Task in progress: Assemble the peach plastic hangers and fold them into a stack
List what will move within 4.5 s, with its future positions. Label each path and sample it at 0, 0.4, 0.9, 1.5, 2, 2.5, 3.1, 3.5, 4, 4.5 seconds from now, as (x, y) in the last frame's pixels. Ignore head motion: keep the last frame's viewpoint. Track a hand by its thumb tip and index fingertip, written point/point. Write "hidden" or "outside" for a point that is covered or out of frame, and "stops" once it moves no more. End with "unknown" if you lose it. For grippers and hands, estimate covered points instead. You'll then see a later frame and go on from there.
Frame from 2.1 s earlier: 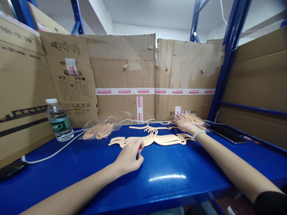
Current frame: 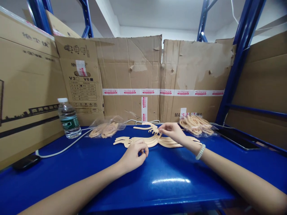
peach plastic hanger end piece: (152, 125) (140, 137) (132, 133) (128, 130) (121, 127) (124, 126) (124, 131) (137, 137) (110, 138) (115, 137)
peach folding plastic hanger: (152, 128) (152, 128) (152, 128) (155, 127) (162, 123) (161, 130) (158, 138) (150, 141) (146, 130) (155, 133)
left hand: (143, 154)/(146, 157) (148, 140)/(145, 145) (143, 135)/(138, 139) (141, 133)/(136, 135) (134, 128)/(131, 129) (136, 129)/(133, 131) (132, 135)/(132, 137) (145, 150)/(145, 150) (129, 132)/(123, 136) (131, 136)/(124, 139)
right hand: (160, 129)/(160, 130) (152, 138)/(153, 141) (168, 129)/(166, 130) (168, 130)/(168, 132) (174, 126)/(175, 127) (174, 127)/(168, 131) (165, 140)/(164, 140) (159, 146)/(157, 146) (172, 138)/(169, 139) (175, 141)/(173, 141)

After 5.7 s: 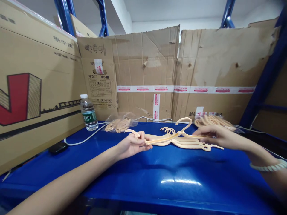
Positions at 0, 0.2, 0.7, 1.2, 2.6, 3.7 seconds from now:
peach plastic hanger end piece: (135, 134) (136, 134) (135, 134) (133, 134) (131, 145) (135, 132)
peach folding plastic hanger: (179, 133) (179, 133) (175, 131) (174, 130) (171, 144) (167, 130)
peach folding plastic hanger: (172, 141) (172, 141) (172, 141) (172, 141) (172, 141) (167, 127)
stack of peach plastic hangers: (171, 137) (171, 137) (171, 137) (171, 137) (171, 137) (167, 125)
left hand: (147, 141)/(141, 140) (147, 142)/(141, 141) (147, 141)/(139, 141) (145, 141)/(137, 139) (154, 158)/(163, 157) (158, 144)/(156, 133)
right hand: (198, 139)/(192, 139) (196, 139)/(191, 139) (193, 139)/(186, 137) (191, 140)/(184, 138) (195, 153)/(194, 153) (172, 134)/(174, 127)

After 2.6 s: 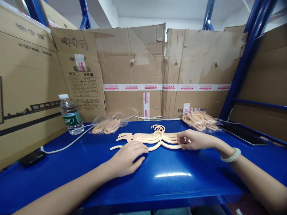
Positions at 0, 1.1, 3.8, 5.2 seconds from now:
peach plastic hanger end piece: (119, 147) (124, 133) hidden hidden
peach folding plastic hanger: (161, 141) (157, 128) stops
peach folding plastic hanger: (161, 137) (157, 125) stops
stack of peach plastic hangers: (161, 134) (157, 123) stops
left hand: (144, 157)/(153, 155) (148, 142)/(147, 132) (147, 139)/(147, 130) (145, 138)/(145, 131)
right hand: (182, 148)/(181, 147) (162, 131)/(164, 125) (191, 124)/(190, 121) (181, 129)/(179, 129)

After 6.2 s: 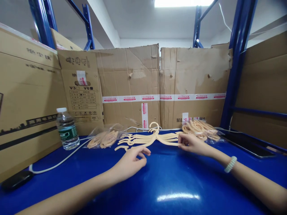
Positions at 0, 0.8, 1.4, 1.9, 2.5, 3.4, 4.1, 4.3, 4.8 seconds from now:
peach plastic hanger end piece: (123, 148) (134, 147) (134, 149) (134, 149) (132, 147) hidden hidden hidden hidden
peach folding plastic hanger: (156, 136) (153, 139) (153, 139) (152, 138) (153, 139) (156, 165) (159, 162) (160, 161) (160, 159)
left hand: (144, 164)/(151, 156) (138, 153)/(139, 142) (140, 151)/(140, 146) (140, 152)/(139, 146) (139, 148)/(134, 142) (150, 156)/(143, 147) (151, 164)/(153, 157) (154, 171)/(159, 157) (154, 170)/(156, 152)
right hand: (179, 146)/(181, 145) (175, 150)/(177, 150) (183, 149)/(175, 147) (178, 148)/(171, 148) (173, 147)/(169, 143) (170, 160)/(165, 157) (171, 167)/(160, 160) (172, 167)/(159, 160) (169, 167)/(162, 158)

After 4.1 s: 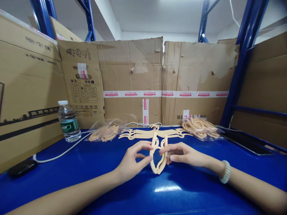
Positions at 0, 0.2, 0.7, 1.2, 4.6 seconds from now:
left hand: (152, 157)/(153, 150) (154, 164)/(159, 151) (153, 162)/(156, 147) (151, 170)/(162, 151) (148, 165)/(155, 149)

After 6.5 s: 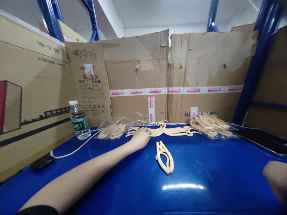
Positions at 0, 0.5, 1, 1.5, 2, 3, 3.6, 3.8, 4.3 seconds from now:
left hand: (149, 137)/(150, 135) (148, 139)/(151, 137) (146, 147)/(151, 144) (146, 148)/(151, 147) (145, 148)/(151, 147) (147, 139)/(141, 132) (150, 141)/(148, 138) (149, 140)/(147, 136) (148, 140)/(146, 136)

